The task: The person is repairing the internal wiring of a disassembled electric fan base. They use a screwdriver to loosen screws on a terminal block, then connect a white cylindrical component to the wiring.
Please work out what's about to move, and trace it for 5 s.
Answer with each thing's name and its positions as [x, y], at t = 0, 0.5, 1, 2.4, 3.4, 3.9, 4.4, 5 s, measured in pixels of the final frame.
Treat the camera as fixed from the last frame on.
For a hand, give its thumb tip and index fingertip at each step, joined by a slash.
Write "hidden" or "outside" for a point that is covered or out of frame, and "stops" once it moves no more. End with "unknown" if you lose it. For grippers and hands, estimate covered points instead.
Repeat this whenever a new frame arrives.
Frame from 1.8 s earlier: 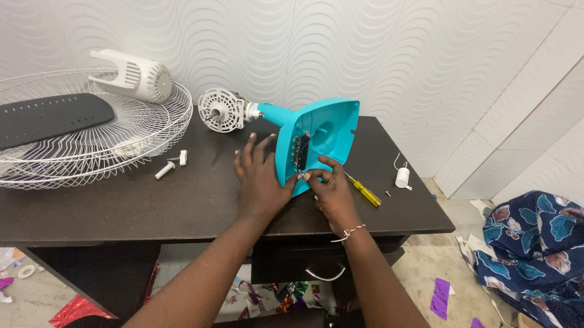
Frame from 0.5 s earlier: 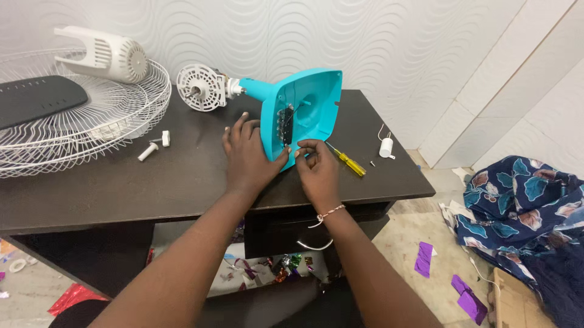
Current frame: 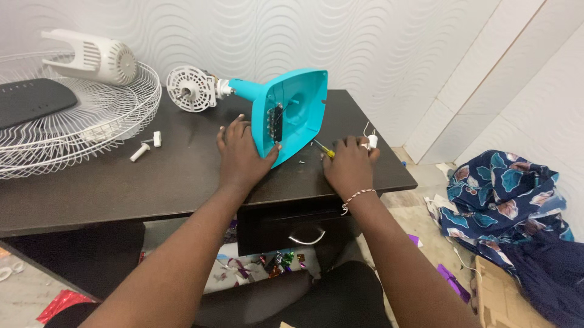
yellow screwdriver: [330, 154] [332, 157] [337, 136] [313, 154] [310, 155] [309, 157] [306, 165] [303, 165]
right hand: [326, 156]/[336, 147] [333, 165]/[343, 158] [336, 144]/[344, 137] [316, 153]/[315, 152] [312, 154]/[312, 154] [312, 156]/[313, 156] [305, 166]/[307, 161] [301, 171]/[307, 164]

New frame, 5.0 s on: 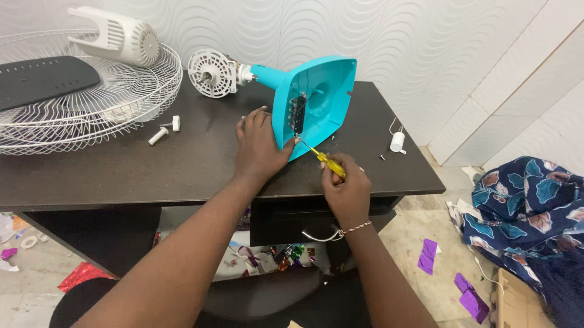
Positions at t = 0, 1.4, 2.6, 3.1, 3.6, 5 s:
right hand: [323, 166]/[330, 159] [329, 156]/[337, 151] [332, 156]/[342, 153] [331, 157]/[343, 154] [329, 158]/[340, 156] [327, 156]/[336, 159]

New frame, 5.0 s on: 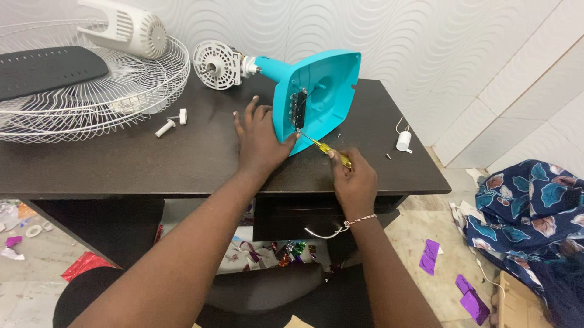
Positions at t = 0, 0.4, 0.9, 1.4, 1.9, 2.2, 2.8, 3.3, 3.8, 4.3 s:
turquoise fan base with motor: [309, 95] [310, 94] [310, 95] [309, 99] [295, 105] [282, 105] [281, 107] [279, 99] stops
yellow screwdriver: [329, 151] [329, 151] [328, 151] [325, 153] [368, 134] [367, 139] [358, 142] stops
white cylindrical capacitor with wires: [403, 140] [403, 140] [403, 140] [403, 140] [403, 140] [403, 140] [403, 140] [410, 138] [386, 124] [298, 122]
left hand: [298, 137]/[281, 115] [298, 136]/[279, 115] [297, 136]/[281, 115] [297, 138]/[276, 122] [278, 144]/[255, 121] [259, 145]/[234, 120] [242, 139]/[223, 127] [260, 148]/[259, 129] [274, 166]/[273, 150] [272, 155]/[267, 143]
right hand: [331, 152]/[340, 156] [327, 152]/[339, 158] [326, 156]/[335, 151] [325, 157]/[333, 155] [371, 139]/[376, 132] [367, 143]/[375, 138] [376, 137]/[388, 134] [392, 149]/[407, 137] [385, 141]/[387, 135] [306, 130]/[308, 121]

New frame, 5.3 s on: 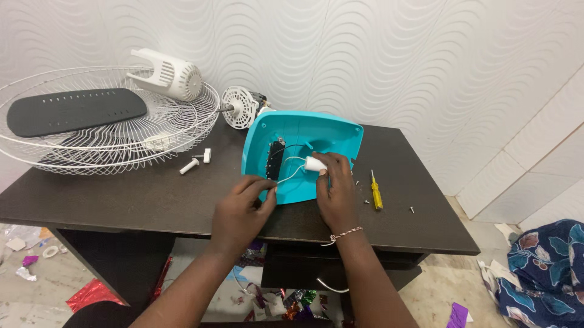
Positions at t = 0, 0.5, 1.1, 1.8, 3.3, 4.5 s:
white cylindrical capacitor with wires: [315, 164] [313, 164] [306, 175] hidden hidden [308, 176]
left hand: [275, 192]/[273, 184] [286, 196]/[282, 191] [289, 194]/[287, 186] [290, 192]/[284, 179] [293, 191]/[281, 190] [278, 183]/[268, 167]
right hand: [323, 169]/[315, 154] [317, 171]/[315, 153] [293, 183]/[299, 161] [294, 184]/[291, 179] [295, 185]/[288, 177] [289, 169]/[292, 164]

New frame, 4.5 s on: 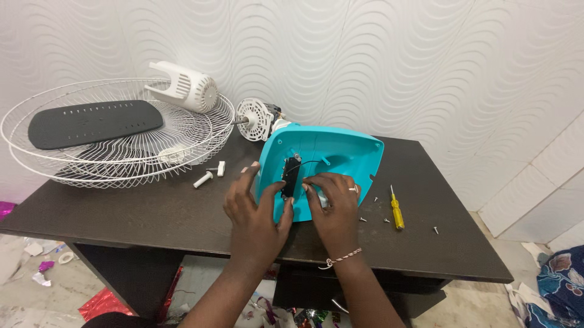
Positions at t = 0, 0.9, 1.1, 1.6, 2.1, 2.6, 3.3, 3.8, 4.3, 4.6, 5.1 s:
white cylindrical capacitor with wires: [322, 198] [316, 201] [329, 205] [314, 223] [318, 224] [316, 216] [302, 221] [304, 206] [340, 194] [338, 192] [334, 192]
left hand: [290, 203]/[280, 185] [311, 218]/[302, 201] [293, 202]/[280, 185] [285, 196]/[274, 185] [292, 195]/[255, 162] [278, 189]/[247, 163] [308, 195]/[304, 185] [300, 176]/[295, 173] [279, 177]/[276, 173] [269, 189]/[268, 182] [281, 198]/[275, 184]
right hand: [302, 188]/[305, 183] [340, 181]/[347, 176] [335, 182]/[340, 176] [316, 186]/[319, 180] [320, 183]/[322, 178] [322, 184]/[325, 179] [308, 191]/[311, 186] [298, 202]/[315, 175] [325, 177]/[327, 169] [321, 177]/[323, 172] [320, 181]/[321, 175]

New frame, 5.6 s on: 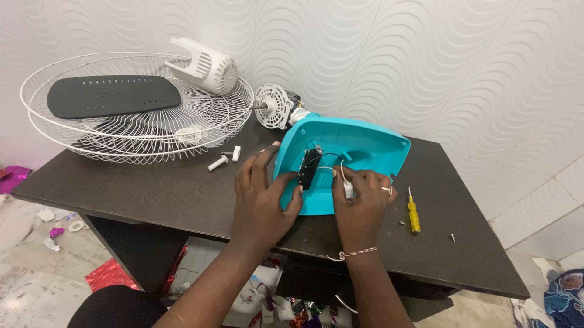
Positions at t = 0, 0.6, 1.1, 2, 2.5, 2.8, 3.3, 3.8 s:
white cylindrical capacitor with wires: [349, 190] [347, 191] [346, 194] [344, 196] [338, 195] [338, 197] [334, 196] hidden
left hand: [297, 190]/[291, 177] [300, 191]/[293, 175] [301, 192]/[295, 169] [302, 193]/[295, 167] [300, 189]/[294, 172] [300, 189]/[294, 172] [302, 190]/[295, 164] [296, 182]/[294, 169]
right hand: [332, 176]/[338, 171] [332, 177]/[340, 176] [330, 178]/[338, 179] [328, 186]/[332, 180] [320, 183]/[326, 176] [315, 185]/[319, 181] [314, 182]/[317, 174] [316, 175]/[316, 167]

